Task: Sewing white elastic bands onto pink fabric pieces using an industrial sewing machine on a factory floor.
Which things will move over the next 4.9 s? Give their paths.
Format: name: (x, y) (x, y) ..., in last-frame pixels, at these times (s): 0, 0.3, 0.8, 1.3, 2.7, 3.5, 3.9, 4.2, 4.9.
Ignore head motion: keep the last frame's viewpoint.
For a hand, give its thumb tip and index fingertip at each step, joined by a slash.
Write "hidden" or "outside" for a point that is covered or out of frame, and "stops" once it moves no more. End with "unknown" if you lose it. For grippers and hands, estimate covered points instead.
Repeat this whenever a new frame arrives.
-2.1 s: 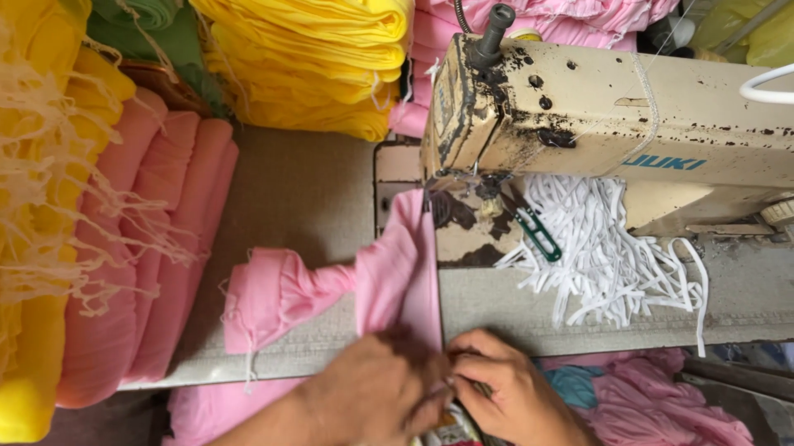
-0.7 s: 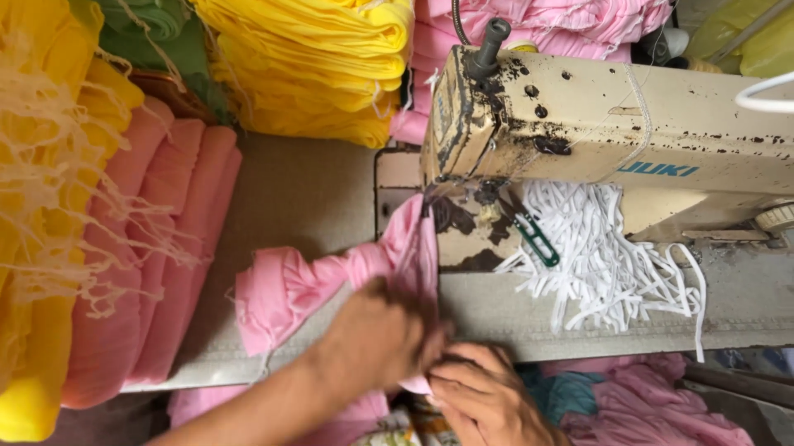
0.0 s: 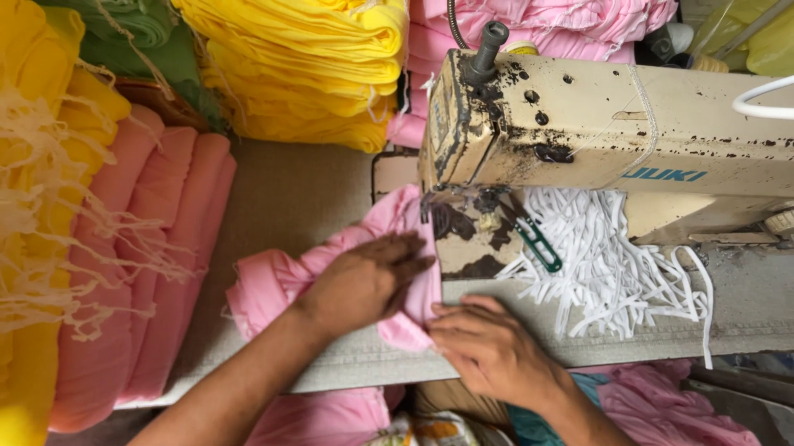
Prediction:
pink fabric piece: (341, 254) (338, 215) (332, 187) stops
pink fabric piece: hidden hidden outside outside (406, 330) (416, 339) stops
white elastic band: (708, 301) (708, 301) (708, 301) (708, 301) (708, 301) (683, 260) (482, 374) (414, 373) (403, 324)
left hand: (409, 287)/(436, 261) (394, 228)/(407, 223) (339, 439)/(355, 429) (330, 430)/(336, 425) (405, 227)/(403, 217) (396, 256)/(401, 248) (474, 400)/(488, 332) (282, 422)/(310, 392) (247, 328)/(256, 325)
right hand: (437, 346)/(426, 339) (405, 293)/(390, 278) outside/(403, 441) (382, 429)/(379, 389) (443, 210)/(458, 214) (678, 260)/(682, 262) (480, 364)/(480, 368) (523, 341)/(513, 331) (548, 297)/(541, 286)

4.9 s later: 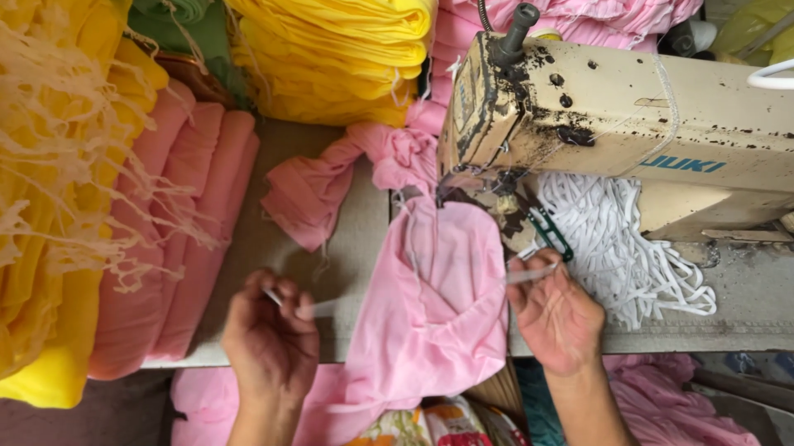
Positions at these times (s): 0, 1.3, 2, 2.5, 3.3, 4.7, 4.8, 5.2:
pink fabric piece: (424, 316) (424, 316) (434, 306) (431, 298) (426, 299) (426, 299) (426, 299) (434, 312)
white elastic band: (416, 290) (444, 240) (445, 248) (441, 232) stops
green thread snips: (547, 232) (547, 232) (547, 232) (547, 232) (540, 220) (493, 281) (525, 251) (550, 263)
left hand: (266, 289)/(274, 286) (432, 214)/(434, 206) (431, 227)/(426, 208) (413, 220)/(432, 213) (422, 274)/(441, 271) (439, 382)/(453, 349) (473, 359)/(478, 345) (481, 242)/(460, 189)
right hand: (557, 274)/(551, 264) (449, 217)/(445, 210) (447, 227)/(446, 207) (471, 224)/(446, 222) (539, 217)/(553, 201) (486, 296)/(482, 271) (516, 274)/(519, 236) (713, 224)/(715, 219)

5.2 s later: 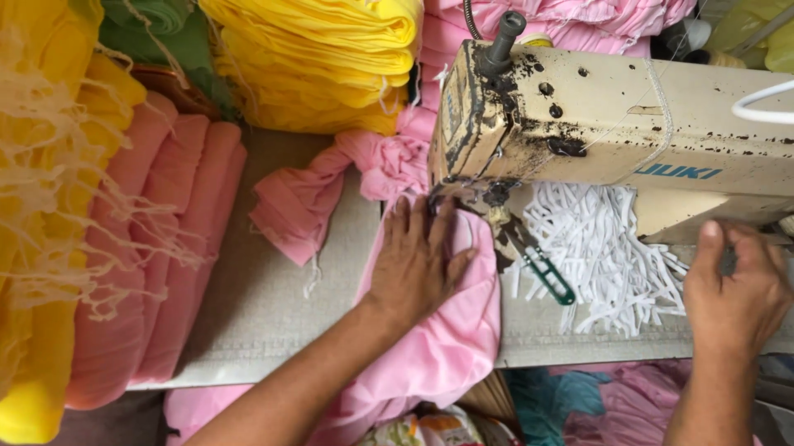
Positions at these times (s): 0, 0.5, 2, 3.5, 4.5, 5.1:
pink fabric piece: (428, 325) (427, 323) (366, 312) (341, 309) (324, 275) (321, 272)
green thread snips: (545, 273) (545, 273) (519, 222) (523, 243) stops
left hand: (474, 252)/(452, 198) (469, 259)/(449, 206) (400, 258)/(407, 240) (427, 413)/(459, 373) (406, 234)/(422, 216) (444, 286)/(438, 264)
right hand: (710, 230)/(712, 224) (669, 249)/(658, 242) (499, 232)/(514, 208) (456, 373)/(447, 334) (440, 275)/(426, 272) (420, 370)/(444, 362)

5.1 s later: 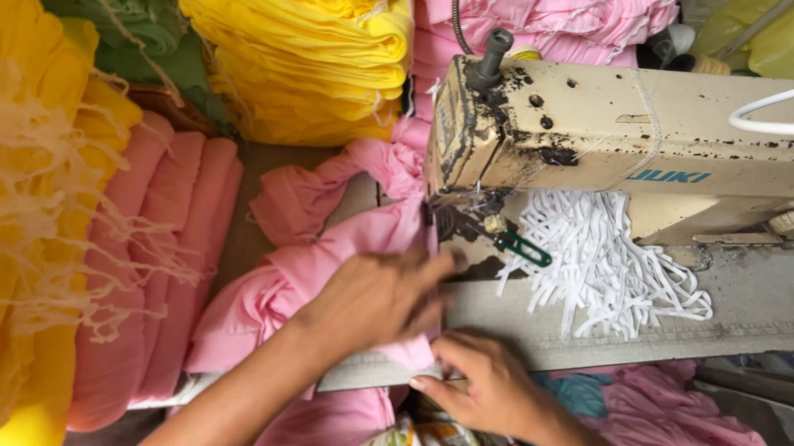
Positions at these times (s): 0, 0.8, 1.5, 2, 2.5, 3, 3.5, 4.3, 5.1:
pink fabric piece: (316, 285) (319, 322) (318, 285) (316, 278) (333, 290) (325, 304) (331, 317) (322, 308) (320, 271)
left hand: (439, 296)/(432, 274) (429, 418)/(430, 393) (410, 275)/(429, 257) (418, 382)/(340, 288) (362, 291)/(364, 278) (405, 303)/(403, 278) (401, 385)/(392, 326) (403, 317)/(432, 295) (373, 321)/(381, 303)
right hand: (417, 381)/(441, 372) (451, 380)/(432, 370) (440, 318)/(425, 315) (426, 286)/(413, 259) (429, 299)/(428, 287) (433, 390)/(438, 394) (450, 381)/(457, 311) (436, 389)/(425, 387) (439, 279)/(425, 260)

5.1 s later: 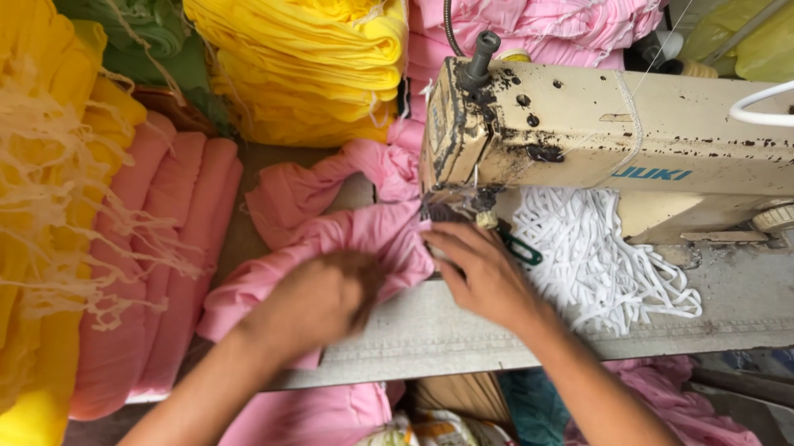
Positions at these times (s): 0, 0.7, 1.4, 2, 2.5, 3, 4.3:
pink fabric piece: (323, 258) (326, 304) (319, 253) (328, 280) (322, 241) (314, 215) (314, 215)
pink fabric piece: hidden hidden (324, 396) (324, 396) (324, 396) (324, 396) outside
left hand: (373, 307)/(380, 291) (409, 314)/(440, 286) (385, 267)/(407, 261) (409, 308)/(439, 283) (406, 255)/(429, 246) (355, 316)/(365, 316) outside
right hand: (437, 268)/(423, 249) (441, 396)/(435, 393) (426, 274)/(418, 272) (442, 372)/(432, 360) (437, 306)/(424, 298) (418, 386)/(405, 346) outside

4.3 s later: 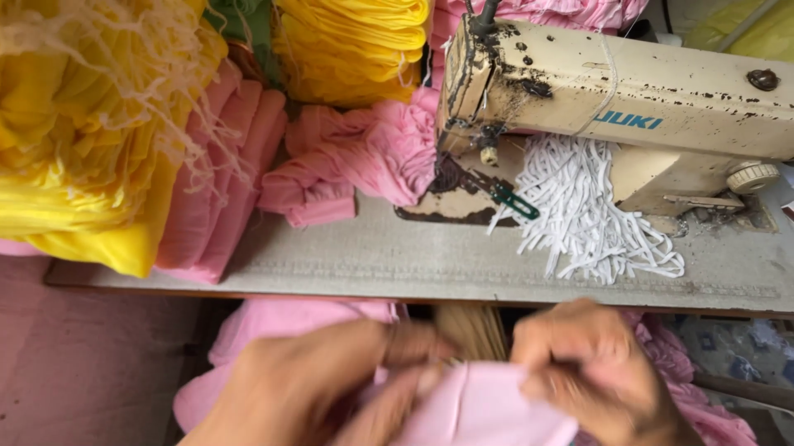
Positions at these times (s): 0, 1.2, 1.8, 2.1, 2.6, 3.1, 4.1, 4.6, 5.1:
pink fabric piece: (478, 406) (426, 264) (423, 268) (423, 268) (423, 268) (423, 268) (423, 268) (433, 265) (429, 261)
white elastic band: hidden hidden (428, 253) (408, 237) (424, 257) (426, 276) (439, 235) (437, 226) (439, 208)
left hand: (430, 373)/(447, 364) (425, 164)/(425, 168) (373, 262)/(394, 258) (300, 245)/(294, 240) (317, 223)/(328, 224) (428, 258)/(439, 238) (434, 194)/(431, 192) (435, 195)/(436, 182) (418, 190)/(433, 183)
right hand: (517, 368)/(528, 392) (551, 193)/(548, 190) (485, 250)/(478, 241) (529, 243)/(525, 231) (537, 231)/(530, 225) (428, 265)/(434, 258) (448, 207)/(449, 204) (450, 206)/(442, 202) (466, 196)/(446, 191)

